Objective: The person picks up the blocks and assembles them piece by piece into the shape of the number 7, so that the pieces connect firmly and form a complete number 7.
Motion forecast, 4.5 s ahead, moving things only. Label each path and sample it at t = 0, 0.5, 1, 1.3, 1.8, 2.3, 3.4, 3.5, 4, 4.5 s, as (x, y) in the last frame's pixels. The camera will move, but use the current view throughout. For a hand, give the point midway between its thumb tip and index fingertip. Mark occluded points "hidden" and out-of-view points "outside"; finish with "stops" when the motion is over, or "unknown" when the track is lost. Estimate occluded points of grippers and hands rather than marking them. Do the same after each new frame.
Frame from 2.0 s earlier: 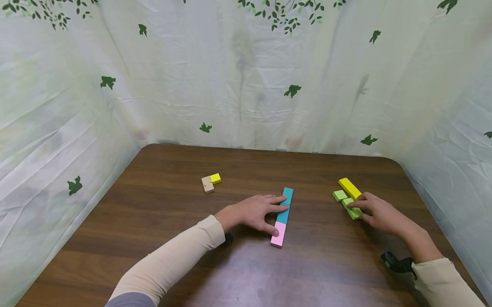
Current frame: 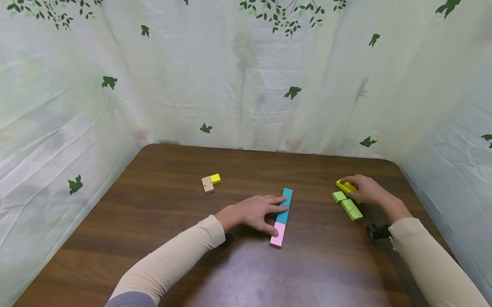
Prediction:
long yellow block: (347, 189) (344, 183) (315, 176) (302, 177) (292, 176) (294, 177) (292, 174) (293, 174) (291, 175) (290, 179)
right hand: (336, 189) (332, 182) (305, 175) (293, 175) (282, 173) (288, 177) (285, 171) (285, 170) (285, 173) (284, 177)

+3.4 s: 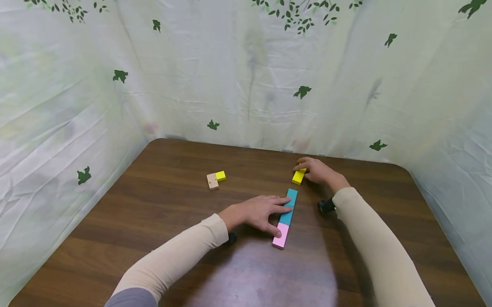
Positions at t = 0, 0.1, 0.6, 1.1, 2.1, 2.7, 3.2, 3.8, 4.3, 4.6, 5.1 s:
right hand: (291, 171) (292, 171) (291, 173) (290, 178) (289, 181) (288, 181) (288, 181) (327, 178) (360, 207) (360, 211) (349, 209)

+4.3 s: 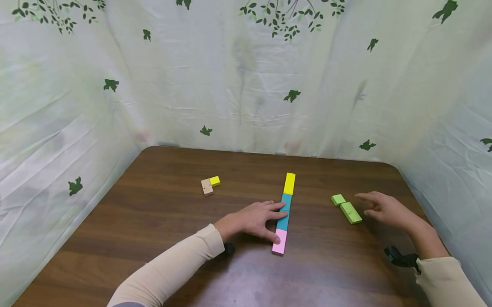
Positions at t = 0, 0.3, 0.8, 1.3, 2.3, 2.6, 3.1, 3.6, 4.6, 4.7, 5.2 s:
small green square block: (337, 200) (337, 200) (337, 200) (337, 200) (337, 200) (337, 200) (337, 200) (337, 200) (335, 198) (334, 197) (313, 176)
right hand: (352, 205) (351, 209) (341, 208) (337, 211) (334, 217) (333, 217) (333, 216) (333, 205) (325, 198) (324, 196) (306, 175)

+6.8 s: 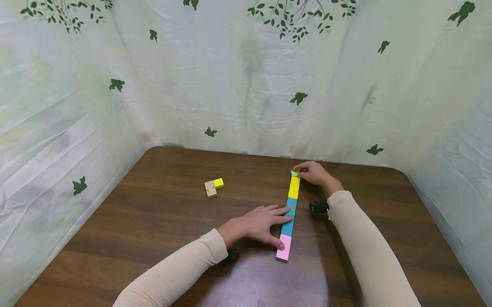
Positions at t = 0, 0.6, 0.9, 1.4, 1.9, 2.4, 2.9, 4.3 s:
green rectangular block: (353, 224) (353, 224) (353, 224) (353, 219) (336, 199) (332, 187) (330, 170) (274, 171)
right hand: (288, 171) (306, 179) (336, 208) (341, 217) (323, 196) (320, 185) (320, 167) (265, 168)

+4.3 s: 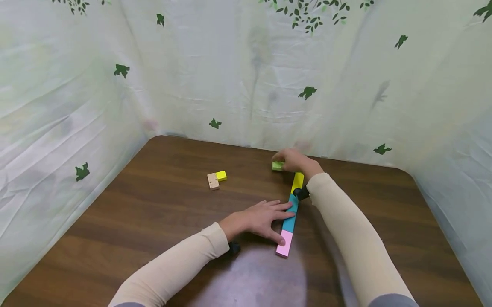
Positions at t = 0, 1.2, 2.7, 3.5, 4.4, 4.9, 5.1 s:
right hand: (270, 163) (279, 167) (292, 166) (284, 164) stops

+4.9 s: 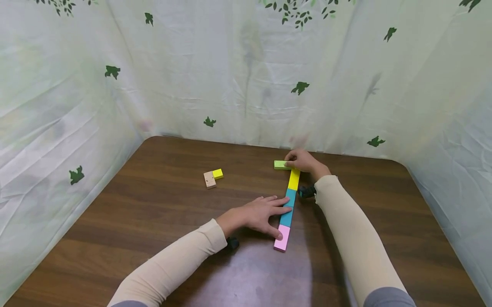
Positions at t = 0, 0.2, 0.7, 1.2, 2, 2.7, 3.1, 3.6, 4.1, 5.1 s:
right hand: (278, 163) (278, 163) (288, 160) (289, 163) (288, 162) (293, 164) (293, 165) (291, 179) (291, 179) (292, 163)

